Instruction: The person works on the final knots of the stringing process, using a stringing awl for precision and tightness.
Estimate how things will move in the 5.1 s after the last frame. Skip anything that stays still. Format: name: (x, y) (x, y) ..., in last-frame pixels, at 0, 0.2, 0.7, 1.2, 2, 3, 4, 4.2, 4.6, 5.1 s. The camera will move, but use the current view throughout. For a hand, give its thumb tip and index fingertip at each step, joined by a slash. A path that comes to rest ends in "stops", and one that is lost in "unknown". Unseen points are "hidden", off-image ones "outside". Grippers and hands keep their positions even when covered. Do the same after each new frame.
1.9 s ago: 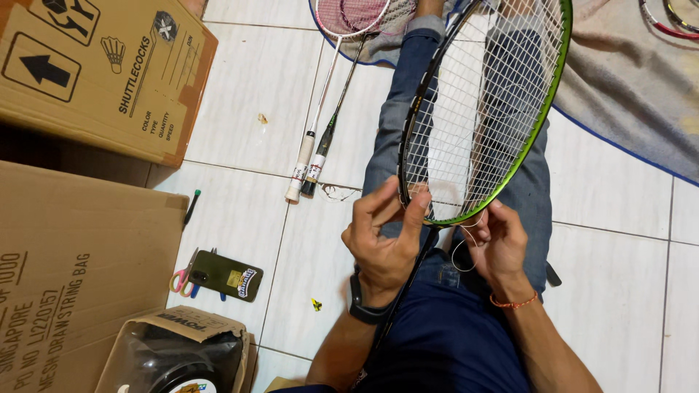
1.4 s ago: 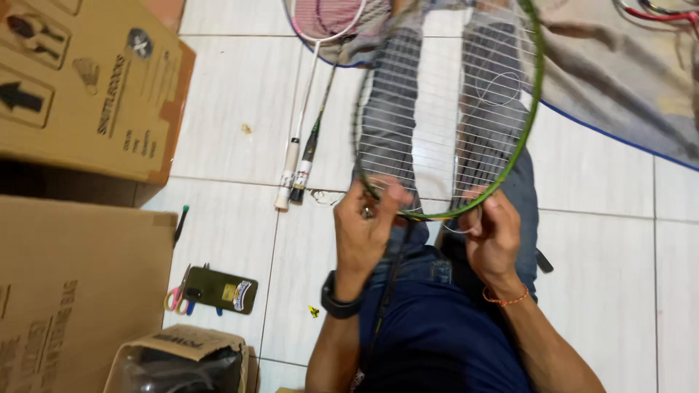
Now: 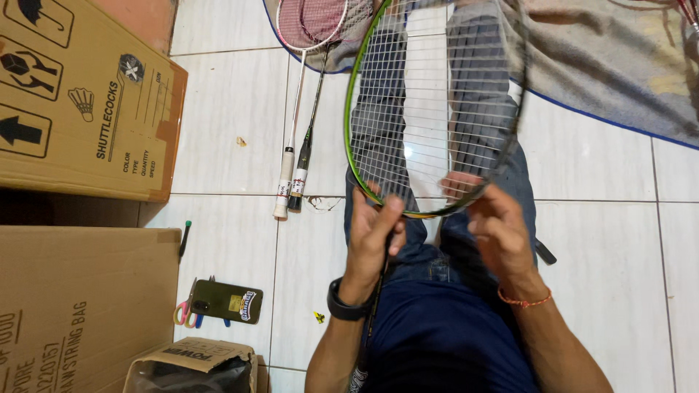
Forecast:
green and black badminton racket: (437, 100) (448, 102) (449, 107) (405, 101) (414, 98) (381, 66) (482, 60) (422, 63) (438, 60) (447, 61)
left hand: (393, 200)/(384, 189) (417, 204)/(391, 185) (427, 209)/(397, 190) (395, 204)/(367, 192) (402, 199)/(414, 197) (386, 174)/(403, 174) (473, 180)/(482, 183) (437, 176)/(452, 175) (449, 186)/(465, 191) (460, 187)/(459, 213)
right hand: (471, 235)/(458, 177) (458, 225)/(436, 190) (441, 199)/(435, 196) (457, 197)/(443, 196) (464, 204)/(457, 202) (546, 201)/(524, 205) (506, 185)/(502, 188) (543, 168)/(537, 176) (563, 171)/(550, 158) (508, 175)/(503, 178)

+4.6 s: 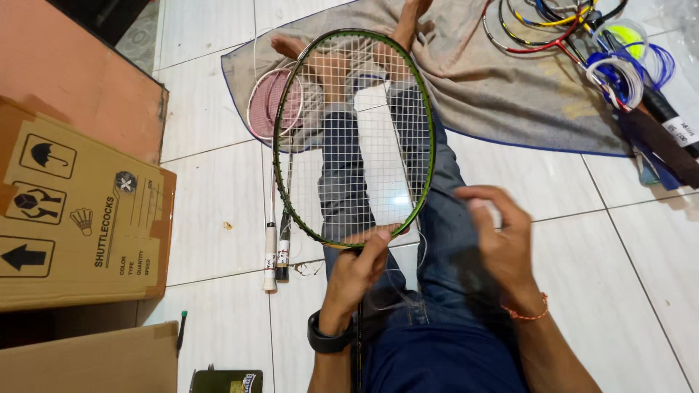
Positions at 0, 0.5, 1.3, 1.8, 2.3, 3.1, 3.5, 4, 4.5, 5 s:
green and black badminton racket: (354, 139) (356, 140) (384, 146) (368, 150) (348, 149) (349, 149) (361, 145) (371, 145) (395, 142) (393, 140)
left hand: (386, 233)/(404, 235) (391, 232)/(397, 255) (347, 240)/(329, 218) (348, 242)/(325, 229) (328, 244)/(303, 230) (320, 243)/(300, 233) (322, 241)/(307, 229) (318, 237)/(324, 233) (332, 238)/(334, 231) (320, 239)/(330, 234)
right hand: (475, 204)/(463, 195) (444, 213)/(441, 216) (434, 218)/(420, 221) (428, 231)/(422, 231) (431, 244)/(422, 248) (447, 245)/(440, 247) (496, 241)/(482, 232) (479, 224)/(466, 232) (445, 231)/(440, 237) (442, 233)/(439, 246)

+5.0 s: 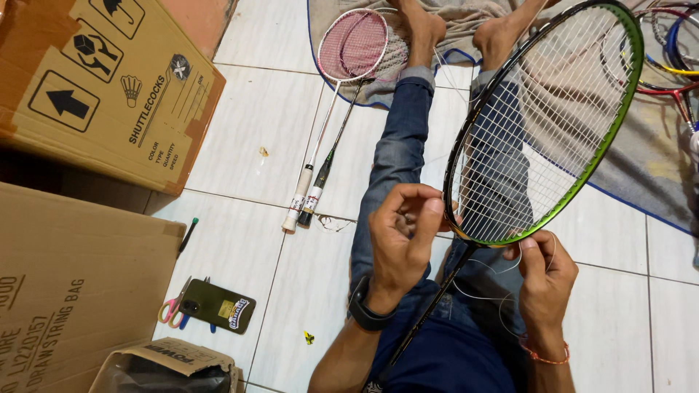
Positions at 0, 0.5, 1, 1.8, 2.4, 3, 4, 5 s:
green and black badminton racket: (543, 123) (552, 123) (553, 128) (507, 144) (496, 140) (439, 139) (492, 250) (493, 265)
left hand: (434, 199)/(440, 199) (441, 199)/(443, 205) (441, 208)/(441, 196) (434, 221)/(439, 209) (491, 237)/(492, 258) (440, 226)/(460, 237) (452, 202)/(460, 184) (485, 203)/(487, 208)
right hand: (526, 239)/(517, 251) (532, 242)/(520, 253) (535, 248)/(527, 268) (508, 254)/(512, 281) (509, 254)/(517, 284) (601, 219)/(558, 228) (532, 211)/(533, 219) (506, 215)/(502, 211)

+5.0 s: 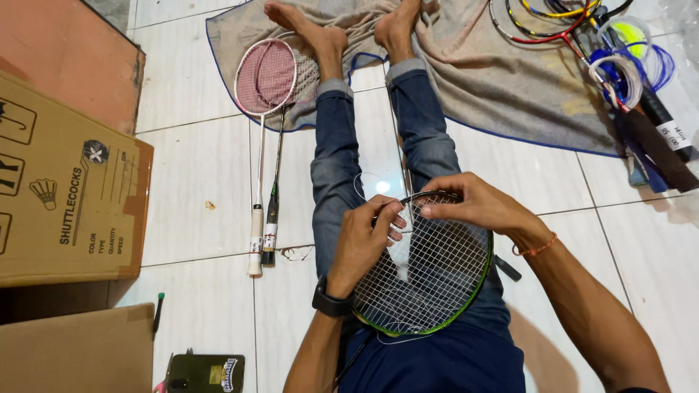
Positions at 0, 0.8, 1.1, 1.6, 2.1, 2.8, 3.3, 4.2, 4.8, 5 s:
green and black badminton racket: (422, 263) (416, 264) (395, 263) (391, 268) (390, 266) (356, 263) (322, 253) (403, 281) (393, 258) (396, 263)
left hand: (397, 206)/(404, 208) (388, 209)/(394, 212) (366, 209)/(375, 212) (358, 216)/(368, 217) (357, 215)/(366, 214) (319, 217)/(328, 213) (273, 206)/(283, 208) (395, 249)/(408, 246) (374, 193)/(378, 199) (389, 202)/(388, 204)
right hand: (417, 213)/(415, 209) (443, 231)/(449, 234) (448, 243)/(444, 231) (457, 234)/(449, 237) (459, 234)/(456, 235) (571, 206)/(577, 219) (588, 196)/(593, 209) (443, 202)/(420, 197) (417, 201)/(406, 182) (396, 208)/(391, 201)

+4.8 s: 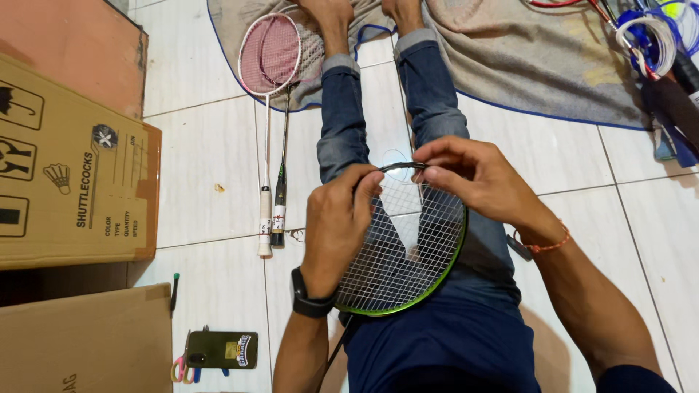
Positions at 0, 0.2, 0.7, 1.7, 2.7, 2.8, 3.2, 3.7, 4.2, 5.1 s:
green and black badminton racket: (400, 240) (403, 245) (407, 248) (384, 243) (331, 232) (349, 239) (341, 238) (407, 278) (415, 263) (410, 241)
left hand: (380, 172)/(384, 179) (395, 182)/(394, 185) (399, 185)/(405, 188) (371, 173)/(379, 163) (306, 169)/(315, 158) (323, 170)/(331, 159) (319, 172)/(326, 161) (390, 215)/(408, 201) (364, 202)/(370, 219) (378, 192)/(385, 190)
right hand: (425, 181)/(414, 161) (403, 188)/(398, 181) (459, 219)/(453, 210) (488, 198)/(478, 206) (517, 142)/(509, 140) (524, 143)/(515, 133) (488, 161)/(480, 165) (440, 199)/(414, 199) (429, 209)/(416, 200) (420, 203)/(424, 198)

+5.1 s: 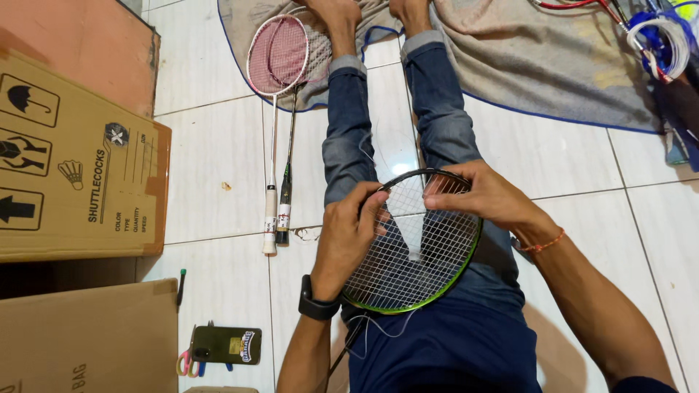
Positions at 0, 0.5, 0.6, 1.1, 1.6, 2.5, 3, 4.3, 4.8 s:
green and black badminton racket: (411, 241) (403, 247) (402, 247) (389, 243) (372, 241) (342, 237) (326, 235) (391, 239) (394, 239)
left hand: (379, 192)/(387, 190) (375, 199)/(381, 197) (374, 199)/(380, 199) (356, 195)/(364, 195) (337, 194)/(344, 194) (296, 196)/(304, 197) (280, 201)/(290, 201) (361, 194)/(364, 190) (361, 193)/(366, 188)
right hand: (421, 204)/(425, 199) (449, 199)/(444, 198) (444, 206)/(444, 205) (461, 228)/(455, 219) (448, 217)/(440, 209) (491, 170)/(482, 152) (521, 148)/(517, 140) (443, 206)/(427, 184) (445, 221)/(440, 209)

